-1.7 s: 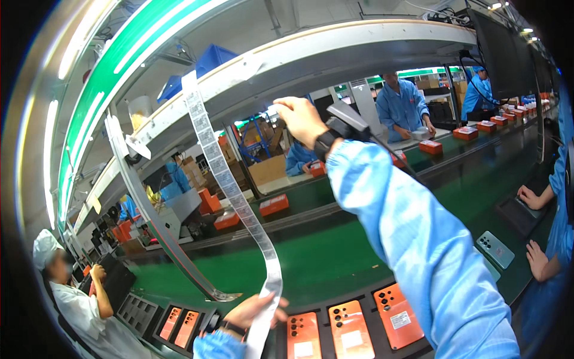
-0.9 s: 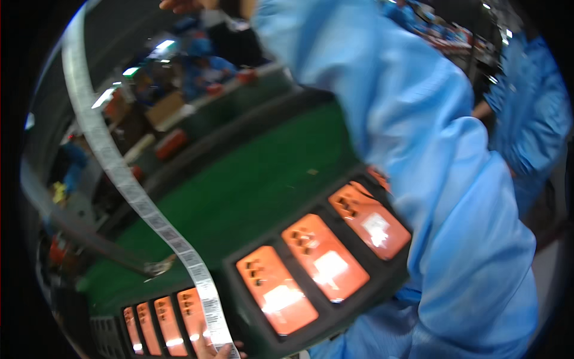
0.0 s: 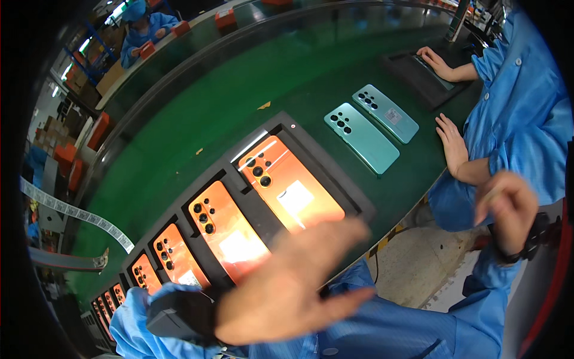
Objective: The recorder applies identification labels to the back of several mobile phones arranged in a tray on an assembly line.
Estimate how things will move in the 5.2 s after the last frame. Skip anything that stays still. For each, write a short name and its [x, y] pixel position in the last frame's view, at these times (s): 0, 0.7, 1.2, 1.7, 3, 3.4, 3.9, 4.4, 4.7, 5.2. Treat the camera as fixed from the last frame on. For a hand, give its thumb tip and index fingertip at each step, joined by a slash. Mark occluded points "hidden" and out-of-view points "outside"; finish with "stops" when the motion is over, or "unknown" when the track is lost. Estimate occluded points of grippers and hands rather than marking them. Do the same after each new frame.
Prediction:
small knife with taped handle: hidden [297, 174] [298, 174] [299, 170] [305, 173] [309, 192] [324, 196] [332, 166] [323, 159] [310, 146]
white printed label: [295, 197] [295, 197] [295, 197] [295, 197] [315, 207] [309, 206] [313, 207] [303, 195] [302, 193] [307, 188]
left hand: [357, 284]/[354, 224] [296, 227]/[253, 166] [294, 230]/[269, 175] [297, 229]/[279, 193] [287, 202]/[286, 194] [297, 208]/[288, 191] [300, 210]/[283, 192] [304, 207]/[283, 189] [291, 194]/[281, 181] [291, 191]/[259, 142]
right hand: [491, 207]/[483, 191] [297, 170]/[298, 161] [297, 172]/[298, 165] [297, 169]/[297, 161] [308, 175]/[310, 163] [308, 188]/[309, 187] [317, 190]/[315, 191] [326, 185]/[312, 154] [314, 192]/[308, 142] [307, 150]/[306, 125]

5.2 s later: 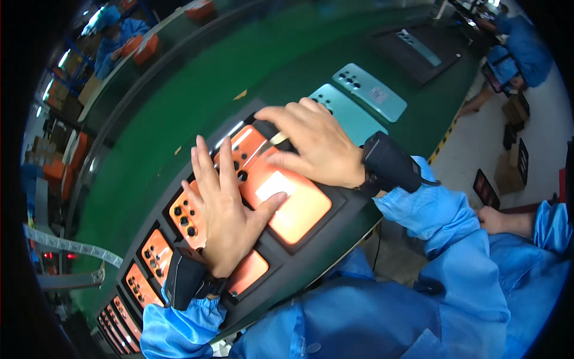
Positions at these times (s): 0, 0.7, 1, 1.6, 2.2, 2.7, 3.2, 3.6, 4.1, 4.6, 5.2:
teal phone with white label: [370, 92] [357, 91] [386, 87] [404, 128] [285, 178] [297, 187] stops
plain teal phone: [348, 116] [348, 116] [338, 123] [263, 171] [205, 248] stops
small knife with taped handle: [276, 140] hidden hidden hidden [321, 207] [331, 172] [323, 165] [319, 167] [319, 169] [319, 171] [333, 171]
left hand: [264, 191]/[222, 143] [316, 147]/[338, 107] [349, 132]/[359, 118] [247, 207]/[302, 165] [209, 266]/[234, 244] [278, 237]/[246, 152] [307, 236]/[273, 165] [306, 238]/[273, 165] unknown
right hand: [274, 145]/[269, 117] [371, 119]/[390, 98] [404, 103]/[400, 107] [420, 187]/[408, 139] [303, 226]/[328, 169] [336, 173]/[341, 166] [327, 163]/[332, 161] [323, 166]/[328, 163] [324, 168]/[329, 165] [323, 170]/[329, 166] [327, 184]/[328, 162]

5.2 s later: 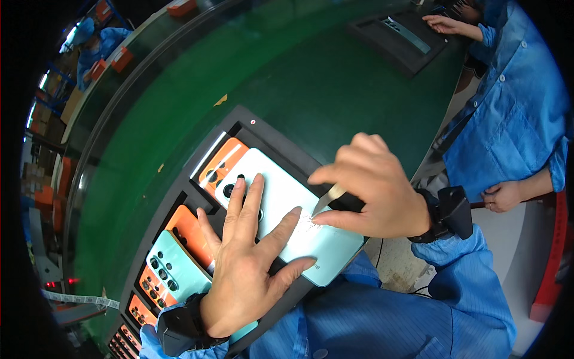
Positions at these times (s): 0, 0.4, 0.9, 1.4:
small knife with taped handle: [331, 196] [318, 221] [295, 224] [323, 239]
right hand: [325, 211]/[324, 186] [313, 218]/[305, 206] [298, 222]/[301, 216] [320, 238]/[314, 220]

